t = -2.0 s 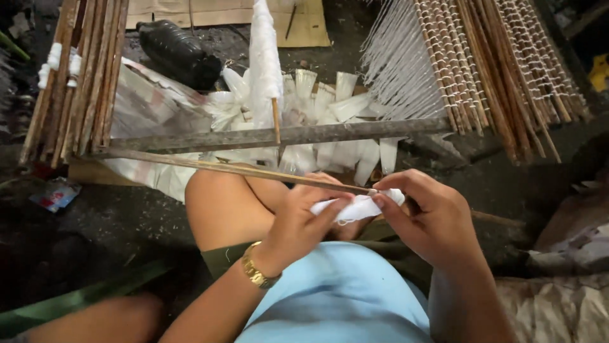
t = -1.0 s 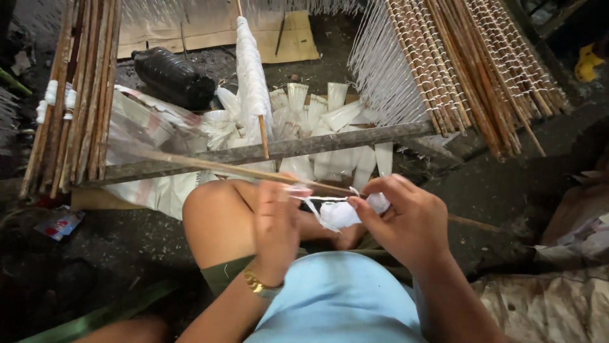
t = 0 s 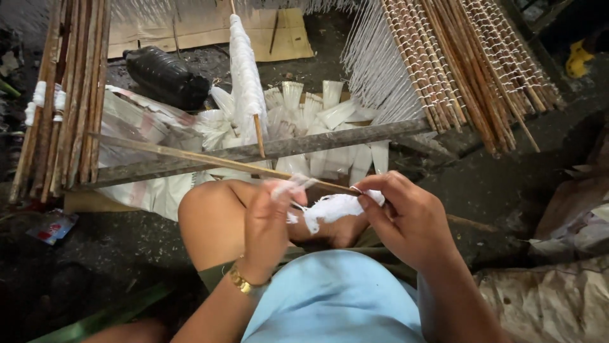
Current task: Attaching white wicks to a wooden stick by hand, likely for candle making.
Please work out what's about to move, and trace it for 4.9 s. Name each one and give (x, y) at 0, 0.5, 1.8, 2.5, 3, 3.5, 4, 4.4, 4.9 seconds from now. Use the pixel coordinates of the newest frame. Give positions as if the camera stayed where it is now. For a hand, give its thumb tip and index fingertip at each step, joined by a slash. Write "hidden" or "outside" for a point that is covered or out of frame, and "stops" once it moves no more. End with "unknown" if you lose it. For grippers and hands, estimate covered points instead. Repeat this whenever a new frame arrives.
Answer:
long wooden stick: (295, 178) (293, 181) (306, 180) (303, 181) (298, 175) (302, 167) (320, 158) (382, 98) (385, 120)
bundle of white wicks: (341, 206) (341, 207) (347, 206) (346, 207) (344, 208) (334, 208) (367, 196) (429, 181) (434, 186)
left hand: (296, 195)/(306, 196) (336, 216)/(327, 202) (288, 198)/(302, 190) (296, 201)/(297, 194) (288, 183)/(304, 204) (237, 163)/(244, 179) (193, 160)/(201, 161) (225, 178)/(244, 195) (311, 205)/(312, 201)
right hand: (366, 198)/(356, 187) (366, 198)/(354, 188) (369, 197)/(370, 191) (369, 198)/(370, 191) (365, 196)/(363, 191) (359, 188)/(357, 182) (393, 182)/(394, 176) (498, 147)/(498, 144) (493, 163)/(495, 157)

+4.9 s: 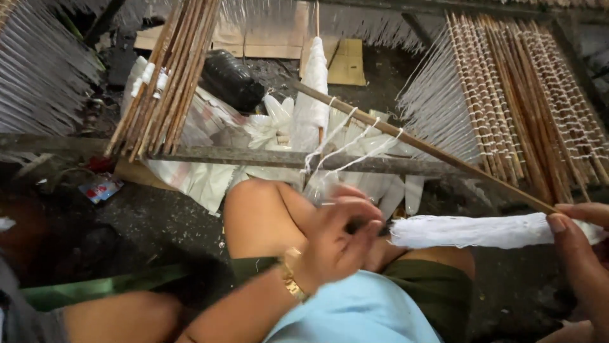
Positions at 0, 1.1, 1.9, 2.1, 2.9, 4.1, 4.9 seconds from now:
long wooden stick: (447, 158) (332, 174) (330, 173) (324, 176) (317, 180) (335, 169) (333, 156)
bundle of white wicks: (487, 231) (432, 234) (435, 231) (433, 234) (425, 232) (441, 224) (421, 226)
left hand: (376, 217)/(375, 215) (367, 221)/(390, 191) (391, 203)/(399, 193) (413, 225)/(416, 226) (427, 237)/(421, 228) (381, 201)/(392, 198) (305, 159)/(325, 164)
right hand: (556, 220)/(557, 215) (479, 234)/(469, 217) (455, 223)/(464, 222) (466, 225)/(454, 218) (460, 226)/(446, 218) (470, 220)/(474, 216) (462, 218)/(464, 215)

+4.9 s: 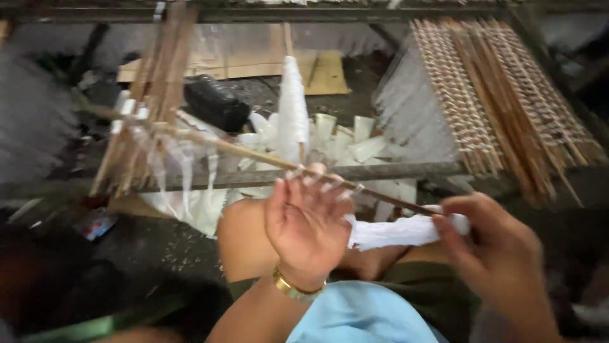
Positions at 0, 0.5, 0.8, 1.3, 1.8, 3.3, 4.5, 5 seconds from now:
long wooden stick: (309, 172) (369, 166) (349, 171) (305, 181) (300, 175) (290, 166) (281, 167) (271, 162)
bundle of white wicks: (402, 232) (454, 224) (450, 228) (442, 238) (433, 235) (426, 233) (426, 235) (421, 235)
left hand: (280, 180)/(299, 183) (269, 173)/(288, 194) (277, 202)/(291, 211) (412, 216)/(429, 224) (414, 236)/(427, 229) (403, 228)/(404, 229) (330, 198)/(342, 202) (349, 207)/(357, 205)
right hand: (439, 220)/(441, 216) (497, 209)/(500, 199) unknown

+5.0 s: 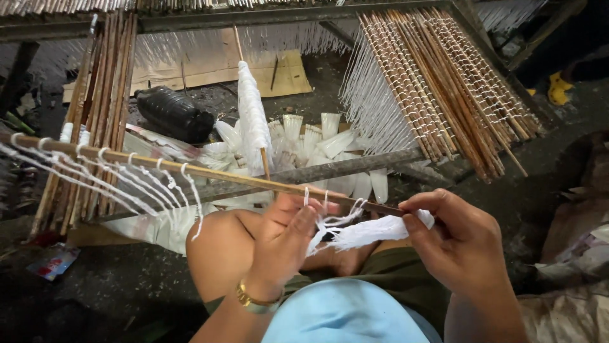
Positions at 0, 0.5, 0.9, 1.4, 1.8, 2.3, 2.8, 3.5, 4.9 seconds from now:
long wooden stick: (224, 175) (212, 165) (258, 166) (315, 135) (232, 167) (273, 162) (271, 155) (270, 151) (270, 93)
bundle of white wicks: (381, 229) (374, 231) (408, 217) (458, 219) (416, 236) (426, 241) (425, 242) (423, 241) (455, 231)
left hand: (309, 211)/(317, 208) (244, 187)/(261, 199) (245, 187)/(261, 206) (311, 230)/(321, 233) (383, 218)/(410, 208) (394, 221)/(407, 224) (397, 220)/(402, 204) (396, 226)/(395, 221) (280, 216)/(290, 232)
right hand: (408, 216)/(404, 212) (410, 212)/(408, 209) (436, 203)/(437, 202) (511, 193)/(509, 186) (444, 232)/(434, 220) (461, 229)/(457, 224) (454, 227)/(454, 223) (456, 225)/(447, 215) (502, 198)/(502, 190)

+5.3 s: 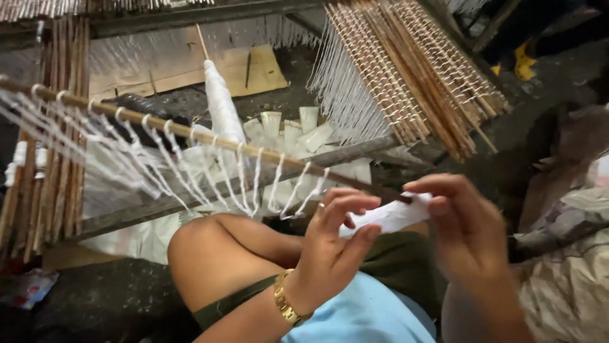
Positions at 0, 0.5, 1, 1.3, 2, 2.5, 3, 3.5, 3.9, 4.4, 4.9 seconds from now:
long wooden stick: (200, 136) (195, 154) (194, 156) (197, 155) (205, 176) (180, 184) (193, 174) (193, 155) (176, 159) (170, 134) (165, 141)
bundle of white wicks: (390, 216) (369, 222) (383, 222) (379, 226) (381, 229) (385, 262) stops
left hand: (373, 225)/(375, 204) (390, 225)/(372, 211) (370, 217)/(370, 213) (346, 208)/(351, 211) (350, 208)/(366, 205) (253, 192)/(271, 187) (315, 203)/(330, 196) (347, 216)/(355, 212) (331, 212)/(348, 206) (329, 204)/(334, 201) (343, 200)/(360, 207)
right hand: (437, 198)/(413, 190) (403, 204)/(388, 200) (394, 211)/(396, 203) (389, 209)/(399, 205) (394, 221)/(392, 213) (439, 279)/(443, 278) (383, 231)/(367, 215) (389, 214)/(384, 199) (389, 219)/(366, 198) (391, 212)/(371, 187) (387, 211)/(361, 183)

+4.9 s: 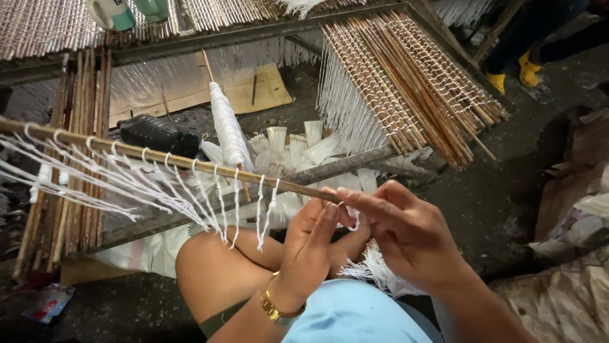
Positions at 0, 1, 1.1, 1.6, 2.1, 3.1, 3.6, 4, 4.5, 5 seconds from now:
long wooden stick: (167, 158) (166, 156) (160, 159) (215, 36) outside (349, 81) (351, 85) (359, 84) (362, 88) (362, 88)
bundle of white wicks: (381, 272) (381, 272) (381, 272) (381, 272) (381, 272) (381, 272) (381, 272) (381, 272) (415, 261) (411, 260)
thin brown wooden stick: (442, 90) (442, 90) (442, 90) (442, 90) (442, 90) (442, 90) (442, 90) (442, 90) (433, 80) (530, 101)
left hand: (331, 208)/(349, 215) (299, 202)/(310, 227) (284, 201)/(301, 221) (281, 216)/(293, 234) (302, 237)/(302, 252) (314, 251)/(308, 258) (313, 252)/(310, 258) (312, 264)/(308, 264) (433, 277)/(430, 261) (429, 267)/(429, 265)
right hand: (370, 218)/(346, 192) (369, 214)/(351, 197) (370, 212)/(349, 198) (435, 103)/(411, 81) outside (379, 150)/(374, 137) (377, 154)/(371, 140) (384, 140)/(387, 138) (469, 132)/(465, 122) (523, 184)/(525, 170)

